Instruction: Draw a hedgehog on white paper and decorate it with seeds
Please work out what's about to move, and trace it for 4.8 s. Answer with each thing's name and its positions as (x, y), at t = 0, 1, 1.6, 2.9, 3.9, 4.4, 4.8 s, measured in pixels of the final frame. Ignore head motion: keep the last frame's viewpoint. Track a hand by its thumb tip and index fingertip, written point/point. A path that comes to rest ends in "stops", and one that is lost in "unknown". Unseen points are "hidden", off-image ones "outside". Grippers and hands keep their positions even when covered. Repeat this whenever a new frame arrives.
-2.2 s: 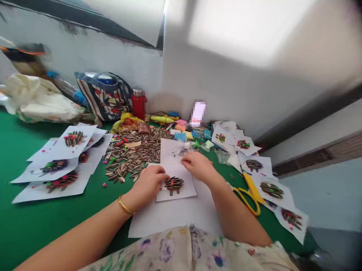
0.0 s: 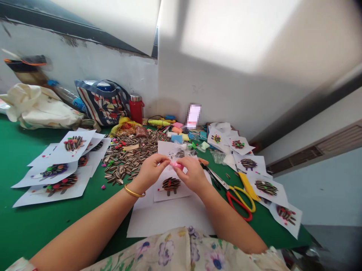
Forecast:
left hand: (171, 162)/(170, 163) (172, 168)/(170, 173) (169, 167)/(170, 172) (172, 171)/(174, 178) (171, 170)/(171, 176) stops
right hand: (176, 167)/(176, 166) (173, 172)/(171, 172) (171, 173)/(171, 170) (172, 174)/(170, 170) (174, 172)/(171, 172) stops

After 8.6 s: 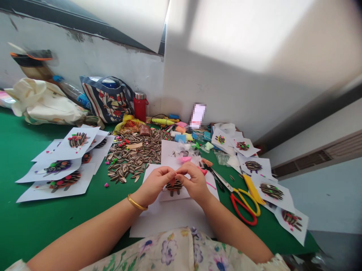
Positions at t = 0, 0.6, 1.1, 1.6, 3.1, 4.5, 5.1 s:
small pink clay ball: (176, 173) (176, 172) (176, 173) (177, 174) (183, 183) stops
left hand: (177, 171)/(175, 180) (177, 171)/(176, 178) (176, 170)/(178, 176) (177, 173)/(177, 178) (169, 161)/(171, 168) stops
right hand: (176, 174)/(177, 176) (178, 173)/(174, 173) (176, 175)/(173, 169) (177, 174)/(175, 173) (184, 183)/(184, 184) (182, 183)/(182, 184) (187, 178)/(184, 180)

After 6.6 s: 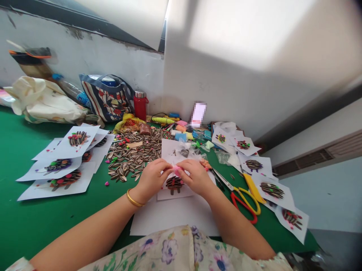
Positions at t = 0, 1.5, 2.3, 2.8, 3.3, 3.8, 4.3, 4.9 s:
pink clay in plastic wrap: (177, 170) hidden (190, 158) stops
right hand: (177, 171)/(175, 169) (184, 168)/(177, 160) (181, 174)/(175, 167) (183, 173)/(177, 166) (182, 174)/(177, 167) (184, 173)/(179, 165) stops

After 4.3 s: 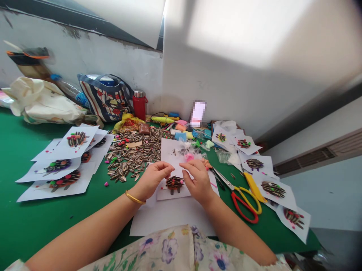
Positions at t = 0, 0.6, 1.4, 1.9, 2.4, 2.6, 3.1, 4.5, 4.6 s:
orange clay in plastic wrap: (207, 163) (207, 163) (207, 163) (207, 163) (207, 163) (207, 163) (207, 163) (205, 156) (206, 157)
left hand: (174, 168)/(174, 172) (175, 169)/(175, 166) (175, 169)/(176, 162) (165, 175)/(174, 175) (166, 176)/(174, 177) (165, 176)/(174, 176) (166, 176)/(174, 177) (169, 166)/(172, 165) (169, 166)/(172, 165)
right hand: (185, 172)/(179, 165) (184, 171)/(177, 166) (177, 173)/(174, 173) (179, 173)/(177, 173) (178, 175)/(175, 175) (177, 175)/(174, 176) (177, 176)/(174, 179) (209, 154)/(206, 155) (210, 154)/(208, 155)

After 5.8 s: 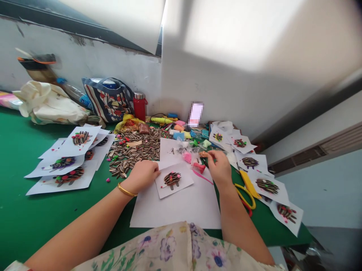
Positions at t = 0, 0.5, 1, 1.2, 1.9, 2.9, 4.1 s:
pink sculpting tool: (203, 176) (198, 175) (192, 185) (183, 188) (180, 193) stops
left hand: (159, 172)/(156, 175) (163, 196)/(153, 199) (167, 199)/(167, 198) (169, 203)/(170, 201) stops
right hand: (210, 155)/(207, 153) (202, 177)/(201, 177) (195, 183)/(192, 183) (186, 186)/(182, 184) (185, 192)/(181, 190) (184, 192)/(182, 194) (185, 194)/(183, 196)

